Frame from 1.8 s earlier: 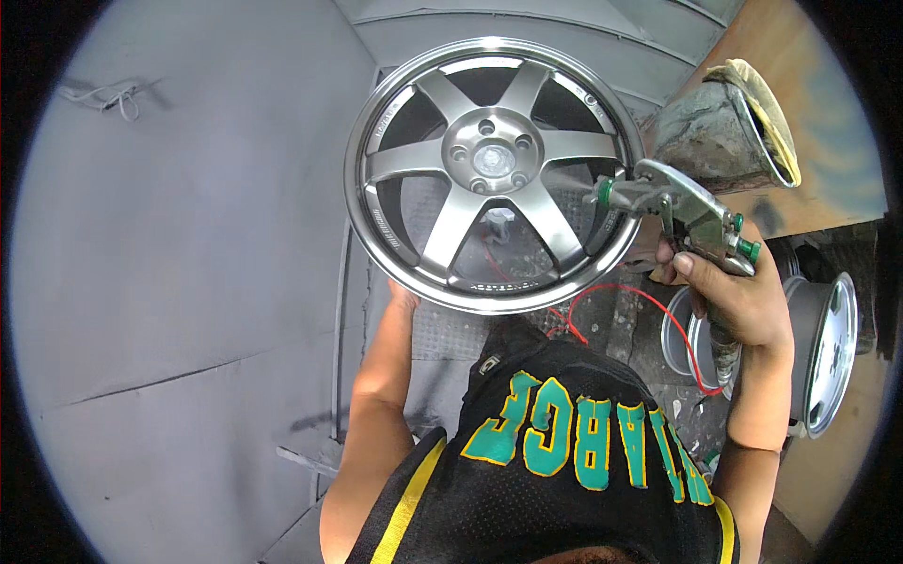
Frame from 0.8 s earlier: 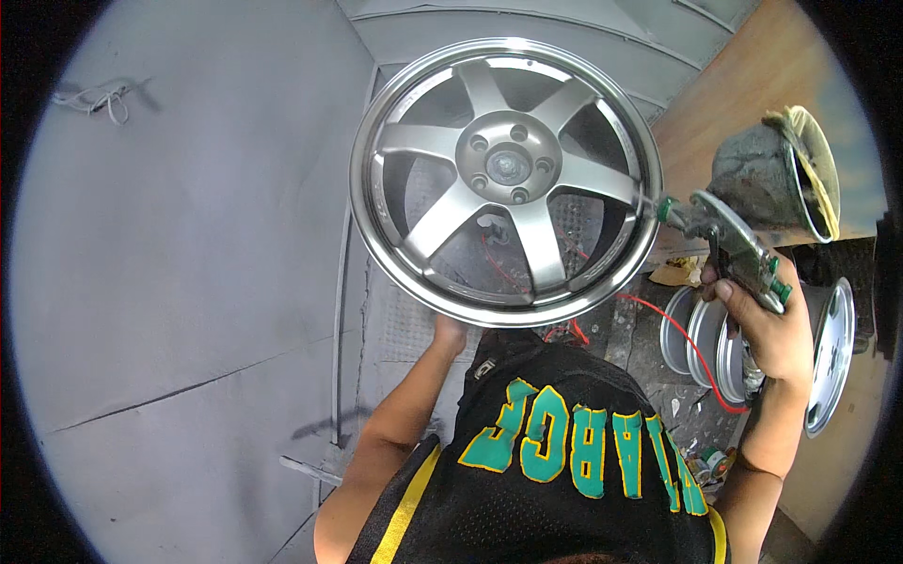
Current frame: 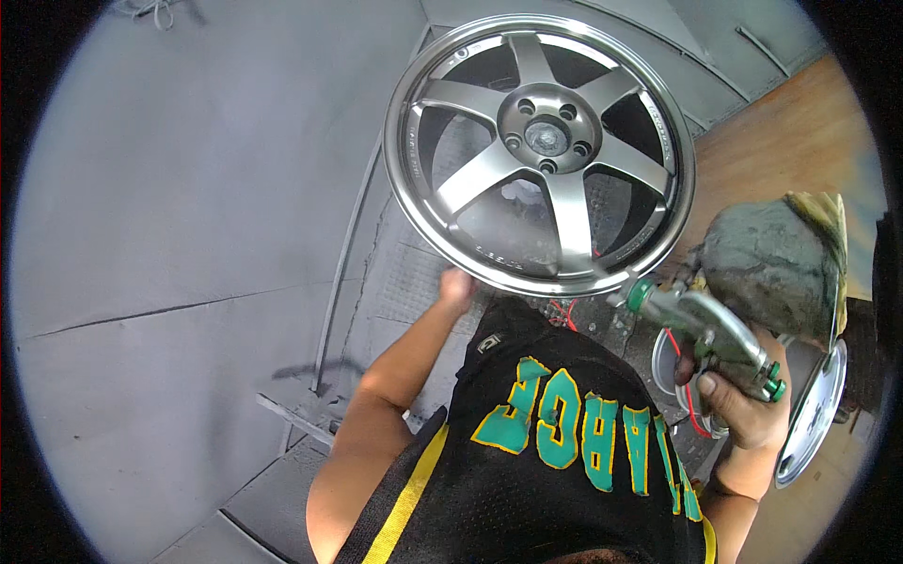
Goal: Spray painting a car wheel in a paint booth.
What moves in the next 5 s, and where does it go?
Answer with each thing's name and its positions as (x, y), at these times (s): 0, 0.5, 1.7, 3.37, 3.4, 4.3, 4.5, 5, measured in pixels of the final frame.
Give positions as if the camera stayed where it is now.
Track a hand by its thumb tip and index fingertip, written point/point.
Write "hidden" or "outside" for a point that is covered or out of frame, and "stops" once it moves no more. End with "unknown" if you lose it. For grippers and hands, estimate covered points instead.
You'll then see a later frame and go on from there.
silver six-spoke alloy wheel: (546, 138) (541, 139) (538, 138) (552, 147) (553, 148) (482, 90) (496, 102) (508, 95)
metal spray gun with paint cup: (722, 324) (706, 346) (743, 295) (739, 326) (736, 334) (247, 149) (293, 128) (325, 269)
left hand: (472, 256)/(477, 255) (457, 245)/(462, 243) (456, 261)/(457, 247) (453, 253)/(463, 251) (456, 255)/(465, 253) (368, 149)/(372, 155) (374, 125)/(383, 130) (394, 161)/(401, 162)
right hand: (697, 394)/(713, 326) (686, 408)/(692, 359) (705, 358)/(726, 301) (700, 393)/(739, 335) (697, 403)/(742, 342) (203, 171)/(278, 150) (251, 163)/(305, 155) (255, 280)/(336, 289)

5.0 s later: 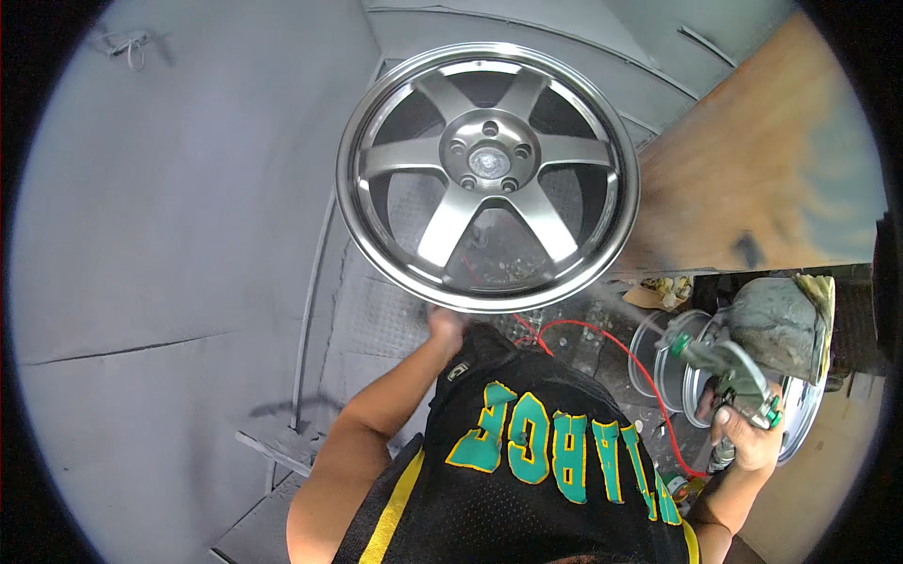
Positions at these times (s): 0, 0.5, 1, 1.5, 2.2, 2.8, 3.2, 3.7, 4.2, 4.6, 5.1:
silver six-spoke alloy wheel: (488, 161) (495, 160) (468, 163) (442, 134) (441, 116) (465, 135) (458, 141) (429, 140) (394, 122) (386, 92) (384, 116)
metal spray gun with paint cup: (738, 364) (768, 355) (768, 333) (312, 243) (295, 45) (432, 212) (417, 395) (356, 381) (157, 203) (216, 61) (215, 50)
left hand: (450, 293)/(452, 288) (495, 306)/(496, 304) (476, 311)/(478, 308) (384, 268)/(389, 267) (327, 119)/(337, 127) (344, 147)/(355, 154) (335, 266)/(337, 271) (343, 249)/(351, 255) (292, 154)/(299, 159) (298, 143)/(301, 149) (297, 195)/(300, 196)
right hand: (720, 417)/(728, 371) (747, 395)/(763, 359) (746, 376)/(761, 347) (256, 297)/(323, 262) (257, 83)/(294, 69) (392, 213)/(420, 210) (389, 382)/(399, 380) (328, 382)/(340, 373) (132, 234)/(161, 219) (192, 81)/(219, 68) (197, 75)/(213, 67)

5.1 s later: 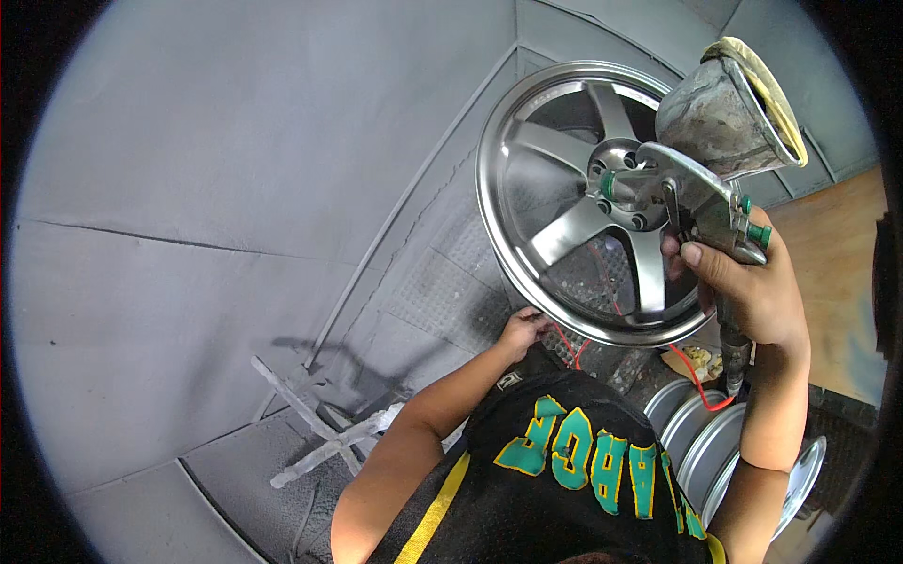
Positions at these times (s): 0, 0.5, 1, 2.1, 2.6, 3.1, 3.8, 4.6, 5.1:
silver six-spoke alloy wheel: (621, 192) (596, 145) (600, 103) (653, 106) (674, 71) (708, 37) (701, 50) (707, 60) (699, 54)
metal spray gun with paint cup: (694, 186) (706, 80) (721, 38) (790, 70) (847, 196) (821, 206) (752, 59) (601, 271) (541, 286)
left hand: (547, 315)/(549, 313) (506, 276)/(510, 271) (476, 166)/(485, 169) (542, 267)/(540, 264) (521, 99)/(526, 107) (549, 172)/(544, 182) (552, 156)/(552, 161) (530, 137)/(525, 147) (487, 119)/(488, 119)
right hand: (689, 250)/(686, 222) (694, 136)/(691, 111) (704, 59)/(706, 63) (781, 87)/(780, 91) (834, 189)/(840, 215) (810, 177)/(828, 225) (726, 10)/(745, 68) (570, 230)/(581, 247) (515, 265)/(528, 278)

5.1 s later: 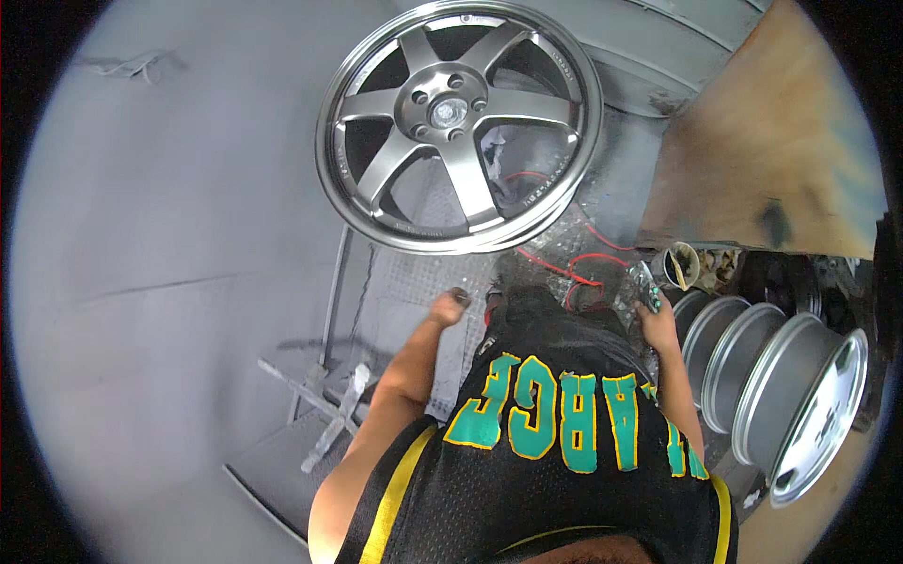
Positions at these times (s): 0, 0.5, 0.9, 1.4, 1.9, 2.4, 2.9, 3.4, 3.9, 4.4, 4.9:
silver six-spoke alloy wheel: (449, 113) (449, 113) (449, 113) (449, 113) (449, 113) (449, 113) (449, 113) (432, 101) (432, 105) (425, 108) (423, 109)
metal spray gun with paint cup: (653, 282) (620, 273) (600, 289) (548, 394) (553, 354) (630, 281) (633, 334) (699, 280) (670, 294) (690, 279) (707, 252)
left hand: (472, 302)/(465, 296) (494, 375)/(487, 374) (532, 395)/(526, 394) (514, 399)/(515, 395) (588, 375)/(587, 362) (634, 343)/(633, 336) (553, 254)/(559, 253) (483, 232)/(495, 229) (453, 240)/(463, 242) (388, 216)/(401, 212) (419, 236)/(436, 233)
right hand: (639, 306)/(644, 290) (620, 298)/(619, 283) (604, 315)/(600, 293) (564, 417)/(542, 396) (561, 385)/(539, 349) (622, 323)/(611, 295) (625, 380)/(611, 327) (670, 321)/(671, 283) (656, 338)/(654, 293) (673, 319)/(673, 279) (688, 291)/(685, 260)

